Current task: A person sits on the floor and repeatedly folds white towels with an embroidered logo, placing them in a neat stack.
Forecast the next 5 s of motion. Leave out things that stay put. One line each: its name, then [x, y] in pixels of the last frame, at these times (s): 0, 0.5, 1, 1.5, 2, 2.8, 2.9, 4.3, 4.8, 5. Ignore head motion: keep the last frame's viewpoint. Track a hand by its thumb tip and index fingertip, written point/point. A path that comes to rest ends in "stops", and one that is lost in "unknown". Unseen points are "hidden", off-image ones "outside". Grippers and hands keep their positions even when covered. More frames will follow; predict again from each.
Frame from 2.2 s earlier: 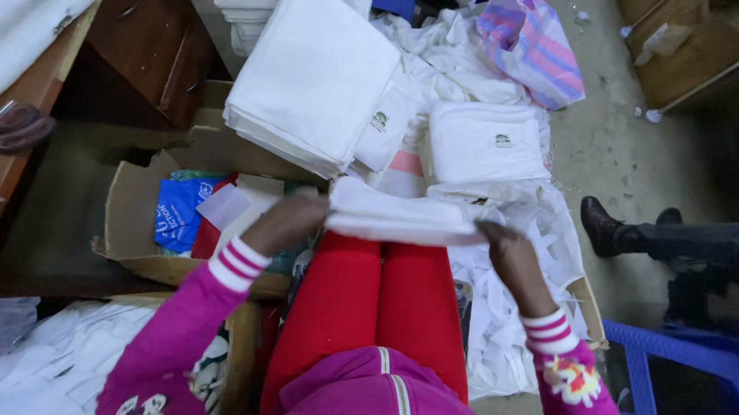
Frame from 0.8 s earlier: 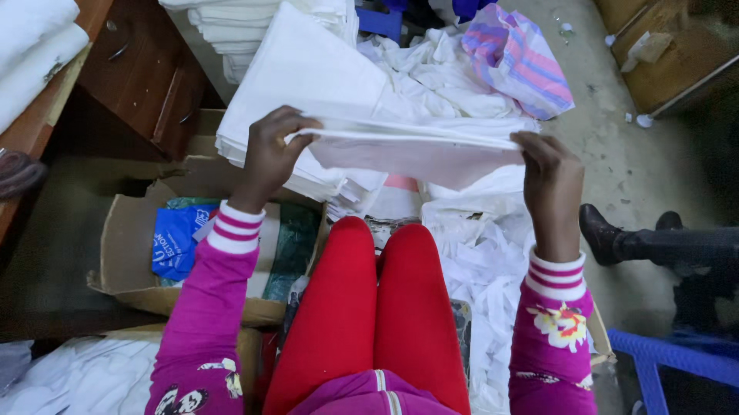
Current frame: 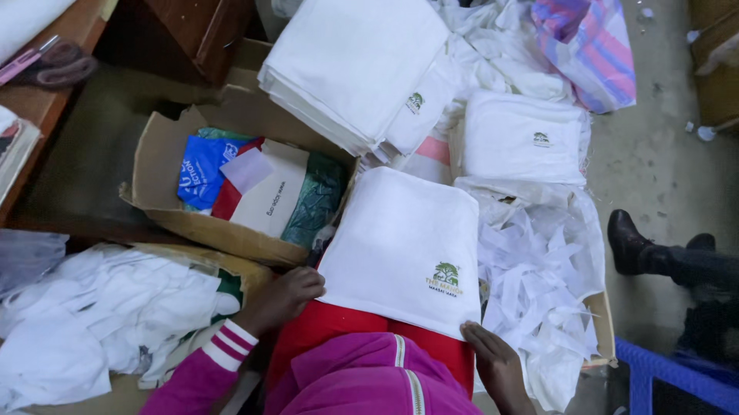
white towel with tree logo: [402, 251] [407, 260] [444, 236] stops
white towel with tree logo: [52, 360] [52, 360] [52, 360] [38, 355] [23, 355] [321, 205] [360, 203] [426, 286] [449, 320] [447, 331]
left hand: [316, 300]/[323, 302] [305, 309]/[310, 306] [115, 338]/[88, 351] [108, 337]/[85, 335] [62, 328]/[26, 339] [401, 289]/[422, 274] [415, 298]/[434, 288] [414, 311]/[418, 299] [312, 283]/[330, 281] [293, 260]/[322, 257]
right hand: [477, 352]/[465, 336] [468, 343]/[467, 335] [436, 298]/[432, 271] [431, 306]/[424, 300] [443, 296]/[436, 271] [411, 297]/[421, 258] [425, 294]/[422, 268] [465, 294]/[458, 293] outside/[566, 390] [599, 358]/[583, 349]

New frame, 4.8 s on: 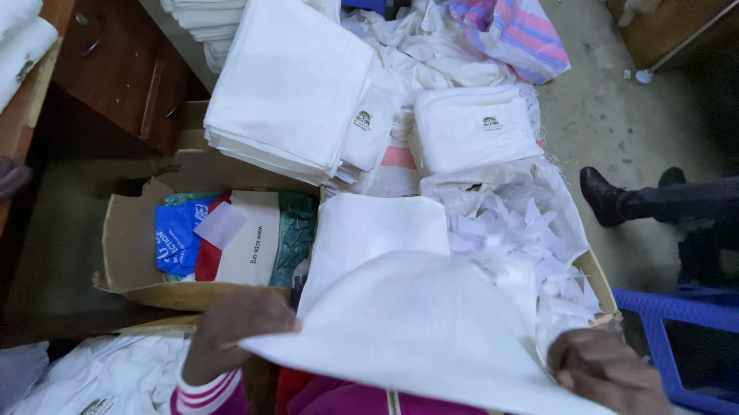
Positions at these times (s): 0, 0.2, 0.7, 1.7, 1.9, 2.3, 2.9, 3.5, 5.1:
white towel with tree logo: [416, 329] [418, 339] [382, 268] stops
left hand: [281, 329]/[299, 323] [257, 313]/[287, 301] [323, 229]/[323, 230] [317, 329]/[309, 321] [321, 308]/[310, 281] [337, 296]/[306, 272] [361, 335]/[367, 306] [325, 327]/[331, 313] [111, 339]/[114, 336]
right hand: [564, 387]/[547, 363] [569, 323]/[556, 318] [449, 229]/[443, 234] [464, 331]/[465, 330] [457, 309]/[465, 282] [423, 311]/[435, 277] [422, 205]/[436, 192] [417, 339]/[405, 306] [471, 264]/[478, 286]

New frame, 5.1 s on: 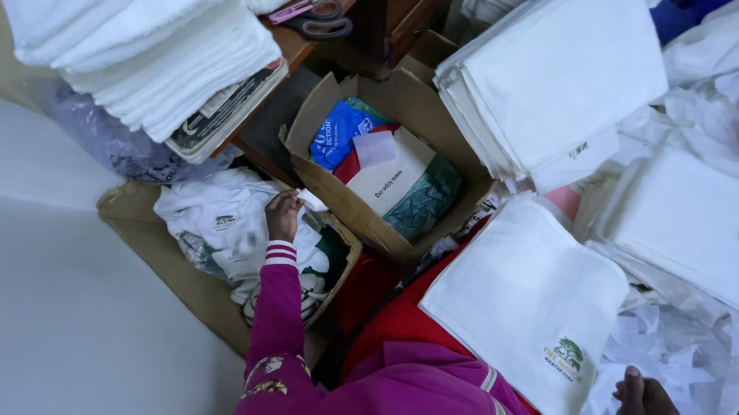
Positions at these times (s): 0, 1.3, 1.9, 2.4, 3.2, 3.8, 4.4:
white towel with tree logo: [283, 231] [575, 375] [550, 300] [605, 331] [641, 266] [535, 304] [536, 308]
left hand: [294, 196]/[296, 194] [527, 292]/[535, 291] [522, 278]/[520, 261] [537, 334]/[546, 333] [519, 263]/[546, 261] [432, 309]/[465, 310] [430, 326]/[459, 328]
right hand: [633, 373]/[617, 394] outside/[596, 395] [584, 343]/[577, 327] [621, 398]/[627, 381] [674, 380]/[659, 364] outside/[558, 406] outside

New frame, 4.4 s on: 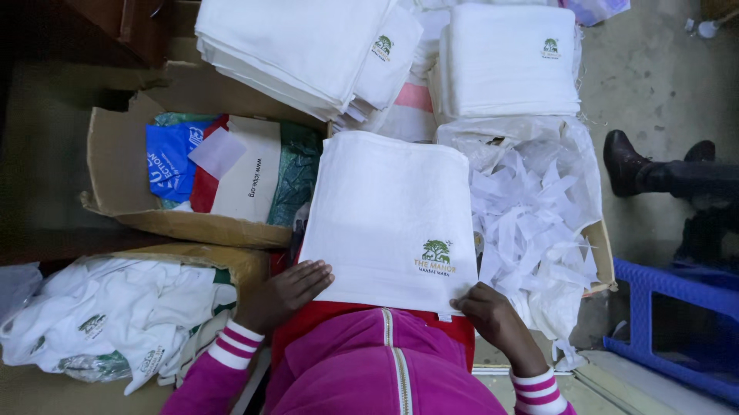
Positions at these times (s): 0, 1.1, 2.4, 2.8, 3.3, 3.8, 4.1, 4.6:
pink thread snips: hidden hidden outside outside [224, 181] [406, 268] stops
left hand: [313, 297]/[332, 285] [359, 273]/[369, 252] outside outside [91, 106]/[105, 110] [402, 281]/[412, 259] [398, 277]/[405, 262] [400, 274]/[406, 266]
right hand: [460, 316]/[454, 311] [411, 294]/[408, 270] [403, 300]/[400, 288] [407, 301]/[402, 292] [407, 314]/[409, 295] [413, 305]/[428, 282] [409, 303]/[438, 273] [408, 304]/[438, 271]

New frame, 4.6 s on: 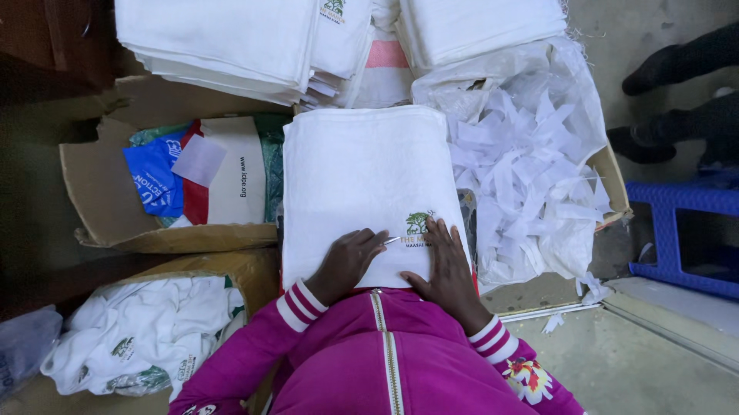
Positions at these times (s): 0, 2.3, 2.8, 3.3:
left hand: [384, 254]/[390, 243] outside [141, 275]/[148, 272] [176, 306]/[179, 296]

